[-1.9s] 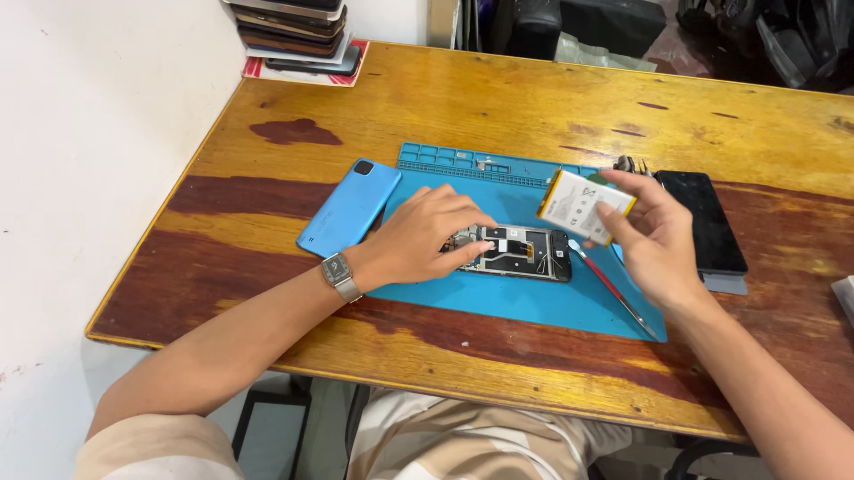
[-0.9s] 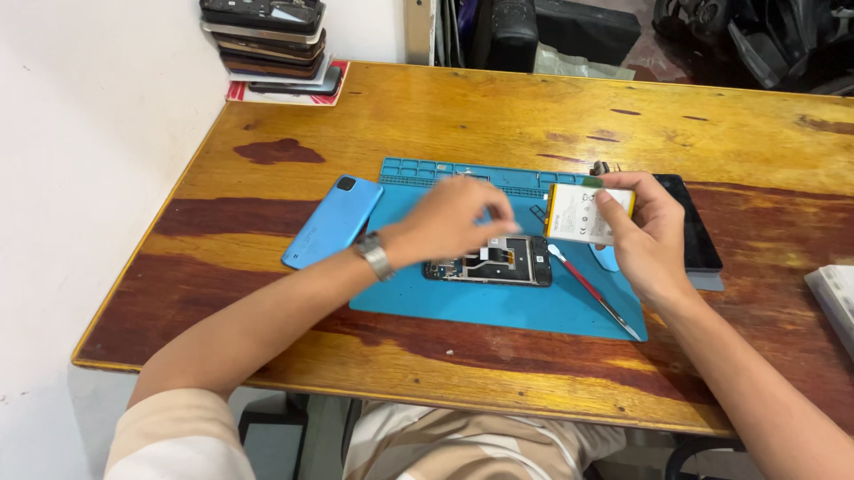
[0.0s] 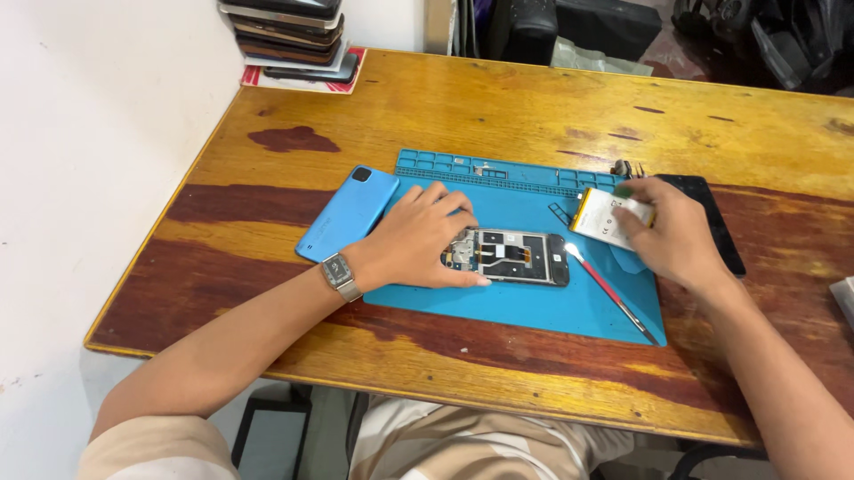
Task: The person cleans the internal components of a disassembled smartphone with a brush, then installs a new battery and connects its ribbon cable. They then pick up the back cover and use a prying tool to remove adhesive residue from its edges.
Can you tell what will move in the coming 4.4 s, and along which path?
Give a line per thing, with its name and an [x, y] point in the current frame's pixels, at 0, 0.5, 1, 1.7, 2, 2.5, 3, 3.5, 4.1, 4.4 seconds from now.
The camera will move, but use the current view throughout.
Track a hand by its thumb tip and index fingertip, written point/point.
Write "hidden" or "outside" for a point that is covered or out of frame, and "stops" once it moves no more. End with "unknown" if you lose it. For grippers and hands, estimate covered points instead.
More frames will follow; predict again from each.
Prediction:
white phone battery: [610, 219] [579, 251] stops
disassembled smartphone: [504, 256] [478, 235] [485, 214] [501, 232] [503, 236] [506, 236] [511, 237] [506, 237] stops
black cleaning brush: [623, 171] [623, 171] [629, 201] [564, 199] [546, 224] [534, 237] [543, 237] [537, 242] [547, 250] [559, 254]
left hand: [483, 289]/[469, 227] [454, 267]/[458, 200] [450, 193]/[459, 178] [490, 241]/[462, 185] [480, 246]/[437, 185] [483, 247]/[440, 192] [488, 252]/[448, 188] [485, 250]/[444, 188] [483, 248]/[439, 189] [479, 246]/[436, 191]
right hand: [615, 210]/[621, 184] [601, 222]/[598, 215] [633, 225]/[646, 218] [582, 221]/[575, 192] [572, 236]/[559, 211] [566, 253]/[542, 224] [578, 251]/[560, 229] [564, 254]/[567, 236] [555, 252]/[580, 243] [570, 258]/[593, 254]

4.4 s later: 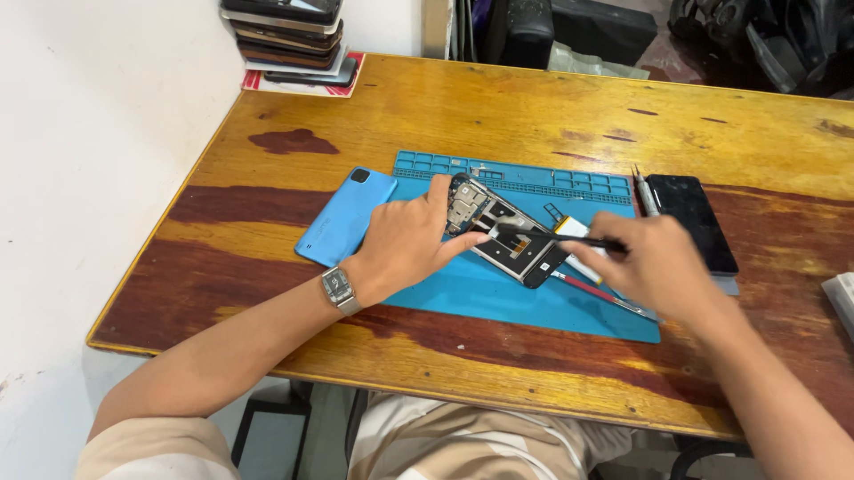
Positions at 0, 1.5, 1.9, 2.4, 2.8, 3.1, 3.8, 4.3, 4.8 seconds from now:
disassembled smartphone: [506, 232] [509, 232] [509, 232] [507, 231] [514, 237] [518, 243] [520, 254] [509, 236] [493, 233]
black cleaning brush: [558, 237] [570, 235] [570, 236] [567, 238] [566, 241] [568, 248] [574, 258] [565, 241] [554, 244]
left hand: [482, 241]/[439, 186] [483, 242]/[442, 186] [484, 241]/[442, 186] [485, 241]/[443, 184] [492, 252]/[460, 192] [500, 261]/[475, 203] [507, 276]/[484, 228] [494, 255]/[474, 167] [472, 234]/[448, 174]
right hand: [571, 253]/[594, 249] [576, 247]/[608, 242] [577, 248]/[606, 242] [572, 256]/[591, 228] [566, 264]/[580, 239] [570, 268]/[578, 246] [569, 276]/[580, 256] [567, 262]/[582, 239] [563, 263]/[577, 231]

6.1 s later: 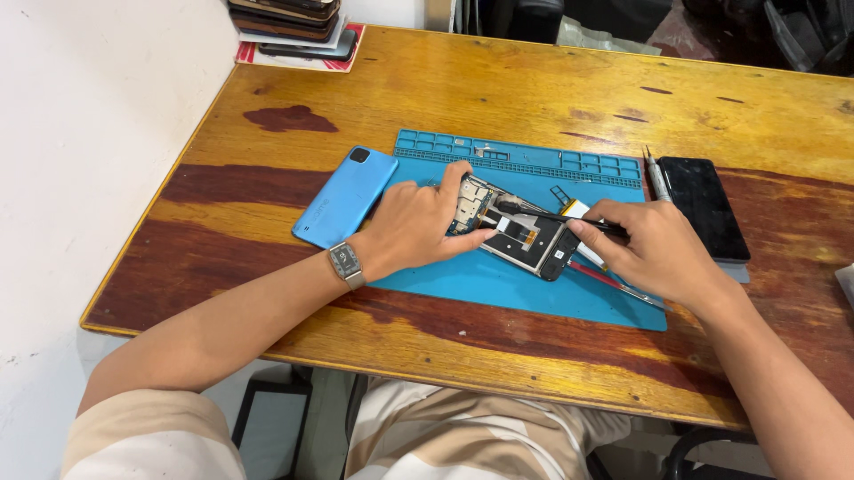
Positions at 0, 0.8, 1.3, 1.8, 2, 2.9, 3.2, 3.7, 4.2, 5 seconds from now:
disassembled smartphone: [514, 227] [510, 243] [489, 218] [517, 238] [518, 237] [525, 249] [527, 252] [529, 247] [504, 230] [502, 230]
black cleaning brush: [560, 219] [557, 225] [565, 214] [575, 221] [557, 223] [563, 244] [563, 253] [572, 234] [551, 227] [609, 203]
left hand: [488, 237]/[461, 167] [473, 219]/[461, 208] [454, 193]/[449, 179] [478, 217]/[465, 198] [478, 217]/[467, 194] [490, 254]/[479, 220] [494, 248]/[479, 227] [495, 239]/[480, 219] [485, 224]/[467, 211] [479, 223]/[461, 210]
right hand: [575, 229]/[585, 228] [573, 236]/[582, 226] [582, 225]/[591, 230] [589, 227]/[611, 226] [569, 232]/[582, 222] [578, 254]/[590, 238] [580, 259]/[590, 244] [585, 245]/[597, 231] [564, 239]/[580, 223] [615, 211]/[635, 203]

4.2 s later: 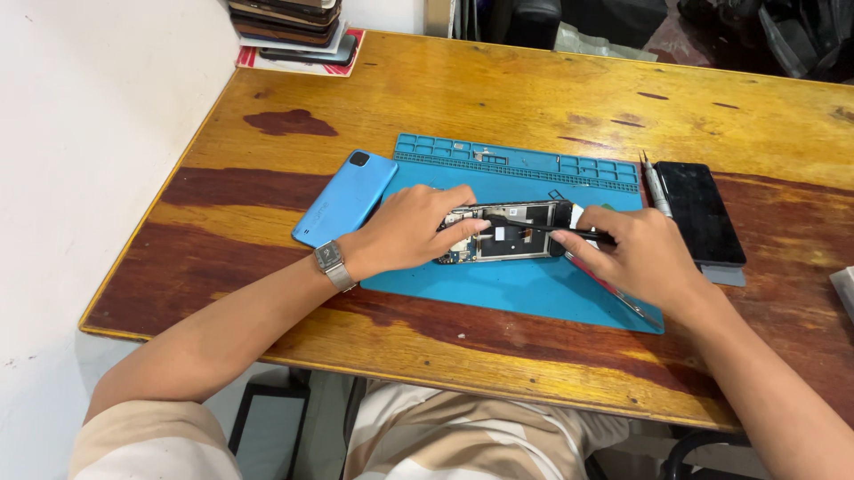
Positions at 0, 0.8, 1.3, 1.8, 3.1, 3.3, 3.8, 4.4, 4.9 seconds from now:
black cleaning brush: [548, 229] [605, 205] [565, 220] [583, 241] [550, 235] [548, 245] [560, 259] [582, 214] [520, 296]
left hand: [482, 226]/[465, 214] [477, 225]/[459, 212] [477, 284]/[464, 212] [476, 273]/[462, 214] [479, 274]/[467, 214] [480, 274]/[468, 214] [477, 274]/[465, 214] [480, 273]/[475, 217] [475, 273]/[488, 227]
right hand: [561, 241]/[577, 225] [611, 213]/[631, 205] [577, 223]/[597, 236] [599, 239]/[628, 248] [557, 238]/[580, 240] [555, 246]/[574, 253] [569, 262]/[588, 247] [591, 219]/[618, 218] [526, 306]/[510, 256]

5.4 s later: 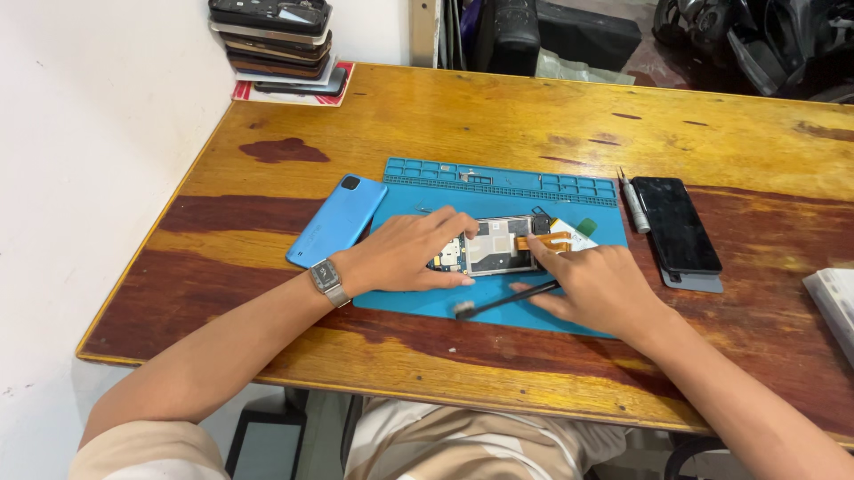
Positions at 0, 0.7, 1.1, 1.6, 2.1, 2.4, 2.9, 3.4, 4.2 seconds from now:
black cleaning brush: [516, 296] [530, 239] [534, 240] [531, 247] [541, 246] [549, 235] [553, 233] [579, 227] [578, 238]
left hand: [468, 283]/[468, 236] [470, 285]/[472, 218] [468, 284]/[474, 219] [466, 289]/[479, 224] [467, 289]/[481, 222] [466, 290]/[486, 240] [466, 288]/[482, 251] [466, 289]/[475, 256] [468, 291]/[474, 259]
right hand: [524, 298]/[531, 240] [544, 239]/[560, 235] [544, 244]/[559, 249] [547, 246]/[565, 255] [558, 243]/[578, 257] [563, 240]/[582, 248] [569, 234]/[588, 244] [591, 226]/[613, 229] [591, 234]/[619, 240]

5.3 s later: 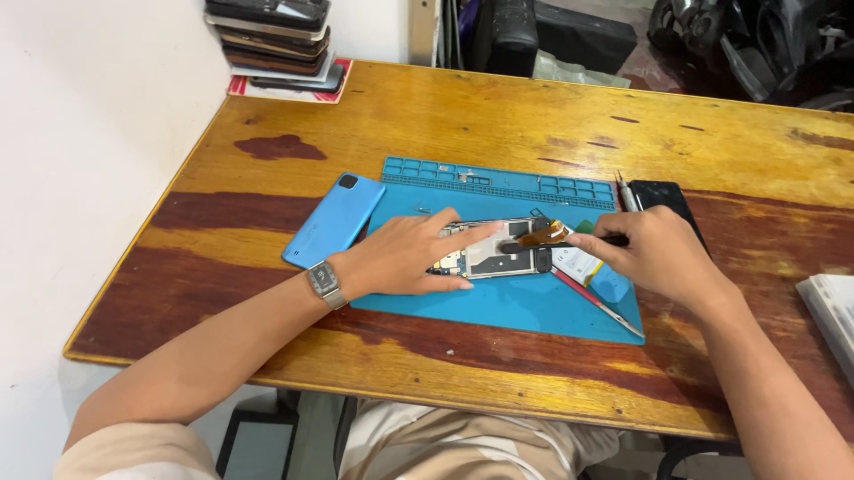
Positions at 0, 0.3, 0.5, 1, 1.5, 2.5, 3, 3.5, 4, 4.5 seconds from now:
black cleaning brush: [563, 244] [539, 257] [531, 238] [528, 248] [518, 264] [522, 246] [519, 262] [524, 251] [518, 257] [517, 261]
left hand: [467, 289]/[499, 222] [465, 288]/[483, 196] [465, 287]/[482, 195] [466, 288]/[486, 198] [468, 288]/[488, 199] [462, 291]/[480, 186] [465, 292]/[483, 187] [464, 290]/[485, 188] [438, 295]/[488, 193] [434, 285]/[486, 208]
right hand: [573, 242]/[597, 248] [544, 262]/[562, 266] [543, 242]/[560, 248] [539, 251]/[560, 259] [527, 267]/[546, 271] [533, 250]/[554, 259] [531, 265]/[545, 265] [531, 261]/[546, 261] stops

